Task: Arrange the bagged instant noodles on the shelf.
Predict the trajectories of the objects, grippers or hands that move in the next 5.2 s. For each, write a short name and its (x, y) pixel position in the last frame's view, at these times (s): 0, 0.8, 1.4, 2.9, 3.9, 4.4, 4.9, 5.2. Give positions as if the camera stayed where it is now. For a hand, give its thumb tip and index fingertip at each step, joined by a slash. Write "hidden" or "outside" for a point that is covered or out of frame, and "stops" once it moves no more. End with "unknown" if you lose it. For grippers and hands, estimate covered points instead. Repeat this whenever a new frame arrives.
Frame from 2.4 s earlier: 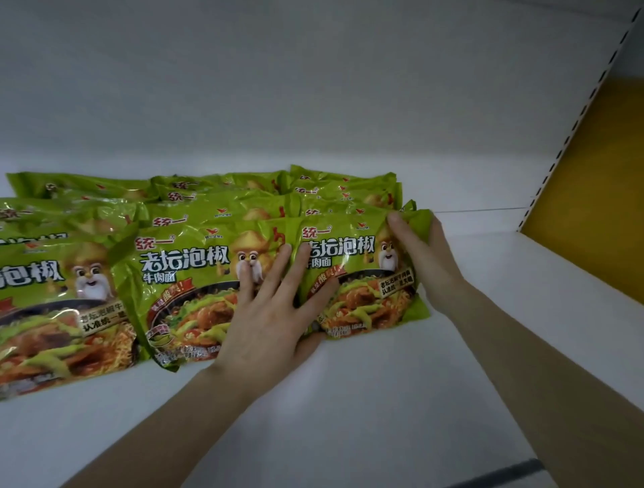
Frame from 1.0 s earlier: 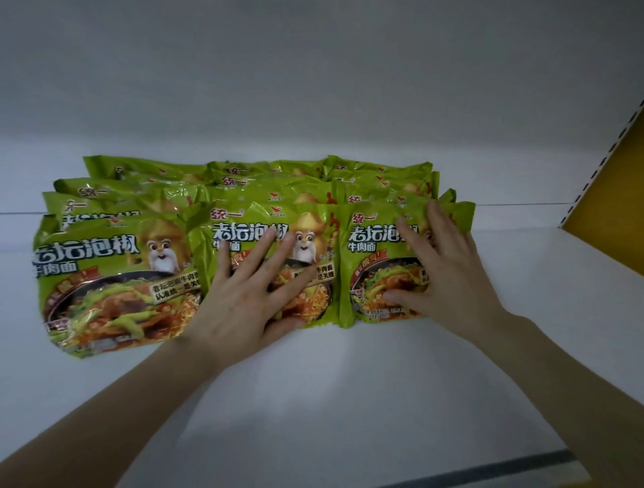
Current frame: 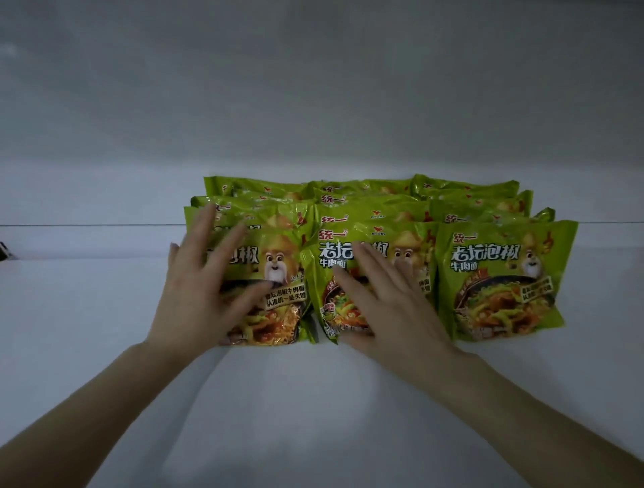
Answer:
green instant noodle bag: (501, 279) (501, 279) (501, 279) (491, 278) (496, 281) (486, 276) stops
left hand: (274, 279)/(241, 219) (229, 234)/(238, 201) (246, 312)/(235, 242) (342, 338)/(394, 293) (396, 337)/(448, 286) (397, 341)/(414, 303) outside unknown
right hand: (341, 341)/(342, 266) (288, 341)/(284, 258) (280, 342)/(287, 255) (477, 337)/(486, 264) (488, 336)/(494, 255) (482, 344)/(489, 269) outside unknown

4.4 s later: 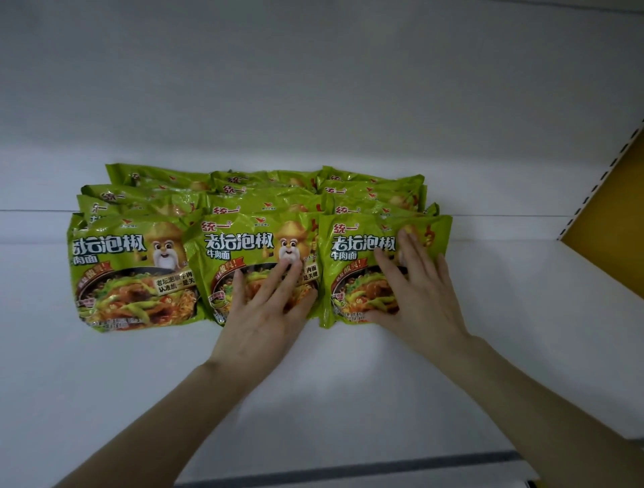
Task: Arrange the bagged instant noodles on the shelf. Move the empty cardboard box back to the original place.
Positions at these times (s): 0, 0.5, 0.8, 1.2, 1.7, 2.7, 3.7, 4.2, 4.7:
left hand: (286, 328)/(304, 293) outside unknown
right hand: (366, 332)/(380, 261) (516, 347)/(493, 341) unknown

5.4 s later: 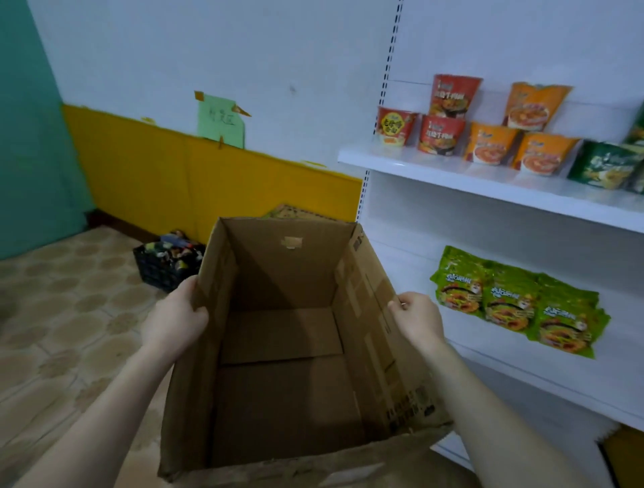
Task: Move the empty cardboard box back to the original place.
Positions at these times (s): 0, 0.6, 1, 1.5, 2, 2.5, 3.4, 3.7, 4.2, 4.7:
empty brown cardboard box: (297, 357) (209, 276) (168, 238) (128, 206) (143, 186) (145, 171) (173, 178) (181, 187) (191, 200) (192, 215)
left hand: (199, 307)/(196, 271) (116, 241)/(109, 215) (77, 210)/(68, 190) (47, 174)/(43, 157) (84, 161)/(79, 149) (99, 151)/(98, 140) (148, 162)/(150, 154) (157, 173)/(159, 166) (170, 193)/(173, 187) (169, 209)/(172, 207)
right hand: (394, 300)/(392, 305) (284, 220)/(284, 230) (228, 186)/(231, 192) (185, 167)/(190, 170) (188, 153)/(193, 157) (185, 146)/(190, 150) (213, 170)/(217, 174) (219, 180)/(222, 184) (224, 199)/(227, 202) (226, 211)/(230, 214)

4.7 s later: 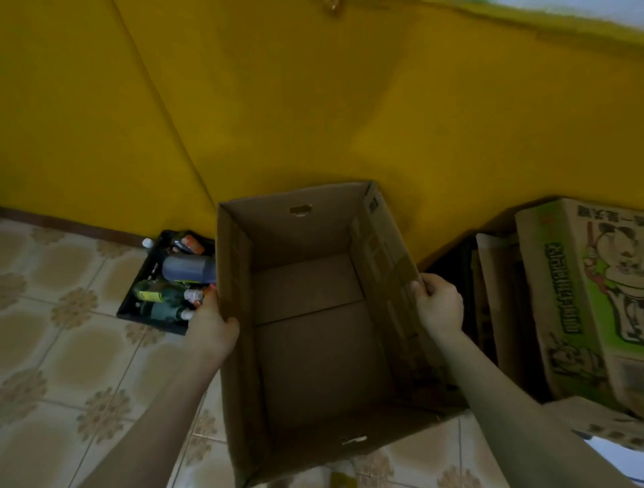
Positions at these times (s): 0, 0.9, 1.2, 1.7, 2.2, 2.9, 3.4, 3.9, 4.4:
empty brown cardboard box: (324, 327) (341, 344) (330, 339) (330, 326) (342, 311) (353, 318) (345, 301) (344, 302) (351, 304)
left hand: (229, 318)/(227, 297) (278, 341)/(274, 322) (260, 352)/(258, 335) (274, 372)/(266, 359) (298, 370)/(284, 356) (283, 368)/(284, 359) (278, 345)/(271, 335) (293, 335)/(246, 328) (284, 341)/(258, 327)
right hand: (414, 279)/(414, 275) (427, 309)/(425, 301) (415, 287)/(412, 277) (395, 271)/(404, 249) (435, 317)/(461, 300) (444, 310)/(451, 299) (429, 301)/(430, 292) (427, 313)/(441, 298) (439, 318)/(447, 302)

